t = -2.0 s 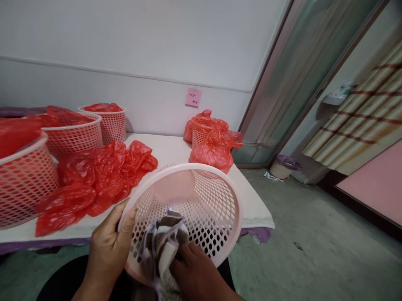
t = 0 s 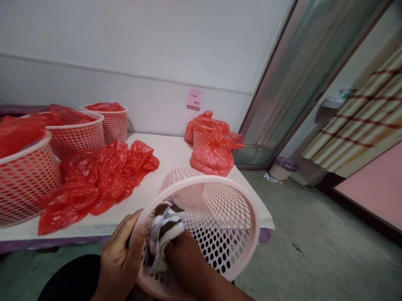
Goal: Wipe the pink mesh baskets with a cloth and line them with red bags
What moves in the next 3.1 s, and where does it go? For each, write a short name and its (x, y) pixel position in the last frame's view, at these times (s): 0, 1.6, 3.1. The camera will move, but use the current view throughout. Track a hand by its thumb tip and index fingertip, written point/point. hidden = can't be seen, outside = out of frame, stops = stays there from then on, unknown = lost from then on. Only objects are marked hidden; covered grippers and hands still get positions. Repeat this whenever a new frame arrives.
pink mesh basket: (196, 230) (189, 227) (150, 205)
brown and white striped cloth: (163, 234) (165, 249) (247, 225)
left hand: (142, 225)/(146, 213) (139, 219)/(143, 206) (99, 215)/(100, 208)
right hand: (163, 249)/(156, 234) (175, 252)/(171, 246) (245, 234)/(244, 235)

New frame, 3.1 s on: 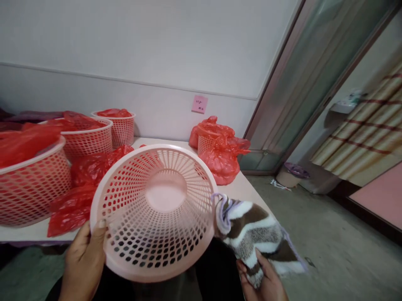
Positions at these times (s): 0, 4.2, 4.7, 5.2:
pink mesh basket: (156, 211) hidden hidden (168, 173)
brown and white striped cloth: (256, 236) (204, 187) (204, 193) (203, 182)
right hand: (254, 245)/(253, 246) (203, 200)/(198, 187) (204, 207)/(202, 189) (198, 192)/(198, 181)

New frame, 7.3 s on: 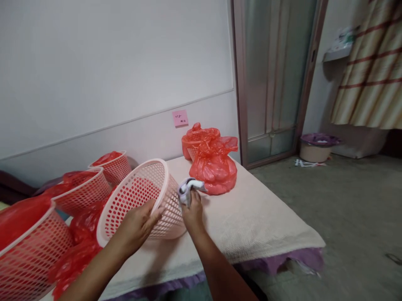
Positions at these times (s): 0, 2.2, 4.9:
pink mesh basket: (144, 203) (132, 212) (136, 208)
brown and white striped cloth: (189, 190) (180, 204) (157, 223)
left hand: (164, 210)/(161, 216) (144, 235)/(148, 223) (136, 202)/(134, 204)
right hand: (183, 200)/(184, 188) (177, 208)/(174, 197) (153, 233)/(146, 215)

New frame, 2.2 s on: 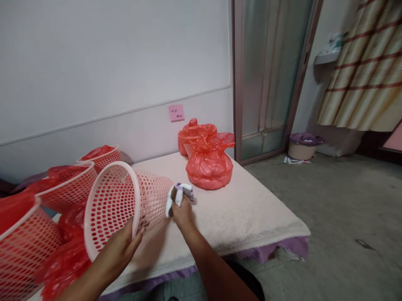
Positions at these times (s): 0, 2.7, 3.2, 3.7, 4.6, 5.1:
pink mesh basket: (129, 207) (135, 203) (141, 198) (149, 192) (157, 193) (150, 197)
brown and white striped cloth: (178, 198) (156, 217) (153, 224) (181, 197) (164, 214) (162, 217)
left hand: (143, 230)/(146, 218) (135, 196)/(132, 199) (144, 181)/(139, 181) (168, 199)/(168, 196) (146, 191)/(145, 194) (142, 181)/(144, 182)
right hand: (175, 202)/(172, 192) (151, 227)/(144, 210) (142, 247)/(140, 219) (166, 207)/(171, 195) (155, 232)/(147, 218) (150, 237)/(148, 216)

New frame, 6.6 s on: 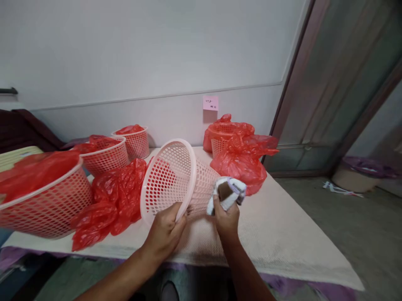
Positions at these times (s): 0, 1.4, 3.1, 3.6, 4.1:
pink mesh basket: (179, 184) (171, 190) (176, 181) (189, 185) (172, 197)
brown and white striped cloth: (227, 194) hidden hidden (189, 216) (206, 205)
left hand: (185, 212)/(190, 214) (179, 190)/(181, 194) (183, 209)/(184, 212) (171, 184)/(170, 194) (164, 174)/(167, 178)

